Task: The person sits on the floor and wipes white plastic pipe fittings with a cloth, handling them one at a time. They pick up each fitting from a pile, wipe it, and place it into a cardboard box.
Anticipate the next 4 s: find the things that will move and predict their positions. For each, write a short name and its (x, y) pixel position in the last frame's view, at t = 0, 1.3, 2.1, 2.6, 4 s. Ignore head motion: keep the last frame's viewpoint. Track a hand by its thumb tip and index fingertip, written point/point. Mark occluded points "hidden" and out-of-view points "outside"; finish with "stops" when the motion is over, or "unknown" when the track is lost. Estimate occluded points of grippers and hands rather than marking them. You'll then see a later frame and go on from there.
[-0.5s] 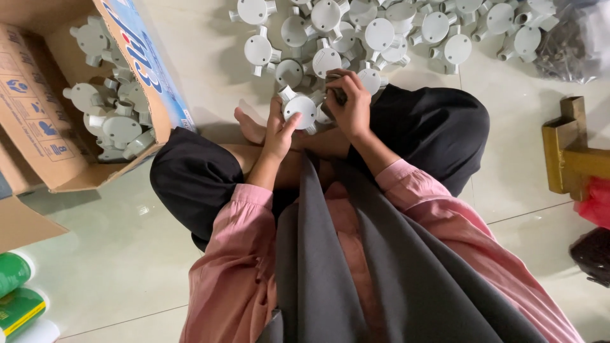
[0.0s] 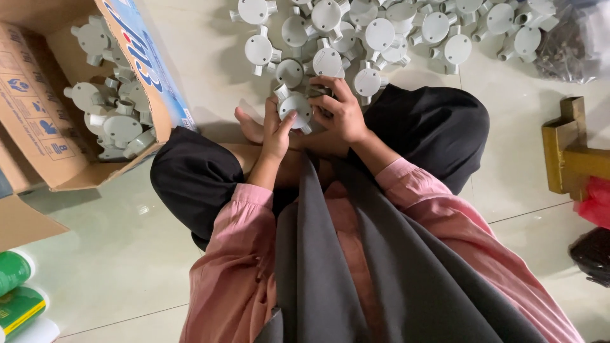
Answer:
white round plastic pipe fitting: (295, 111) (296, 111) (311, 120) (294, 107) (285, 103)
grey-brown wiping cloth: (320, 100) (321, 102) (330, 95) (324, 89) (311, 108)
left hand: (293, 110)/(290, 101) (297, 107)/(291, 95) (316, 124)/(306, 110) (301, 111)/(292, 97) (267, 92)/(277, 82)
right hand: (313, 102)/(311, 101) (311, 98)/(311, 97) (327, 89)/(322, 87) (320, 92)/(327, 91) (310, 95)/(302, 86)

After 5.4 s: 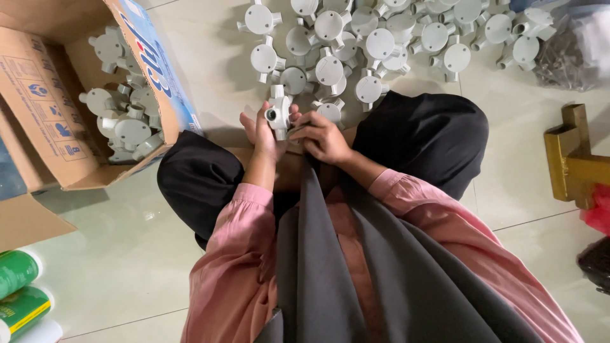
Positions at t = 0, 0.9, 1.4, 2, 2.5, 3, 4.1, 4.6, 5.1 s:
white round plastic pipe fitting: (279, 112) (311, 116) (300, 107) (288, 101) (303, 123) (294, 122) (305, 123) (298, 124) (301, 117)
grey-brown wiping cloth: (298, 140) (330, 121) (320, 126) (324, 131) (319, 106) (313, 112) (323, 113) (310, 105) (322, 119)
left hand: (275, 105)/(253, 110) (296, 110)/(306, 99) (289, 105)/(291, 89) (288, 104)/(269, 84) (285, 84)/(282, 97) (275, 103)/(258, 111) (287, 106)/(247, 112) (274, 106)/(244, 114) (253, 113)/(293, 91)
right hand: (303, 137)/(289, 136) (330, 100)/(322, 91) (318, 113)/(315, 107) (317, 118)/(311, 117) (318, 104)/(309, 91) (308, 117)/(299, 108) (322, 103)/(308, 101) (316, 112)/(308, 107) (315, 114)/(314, 105)

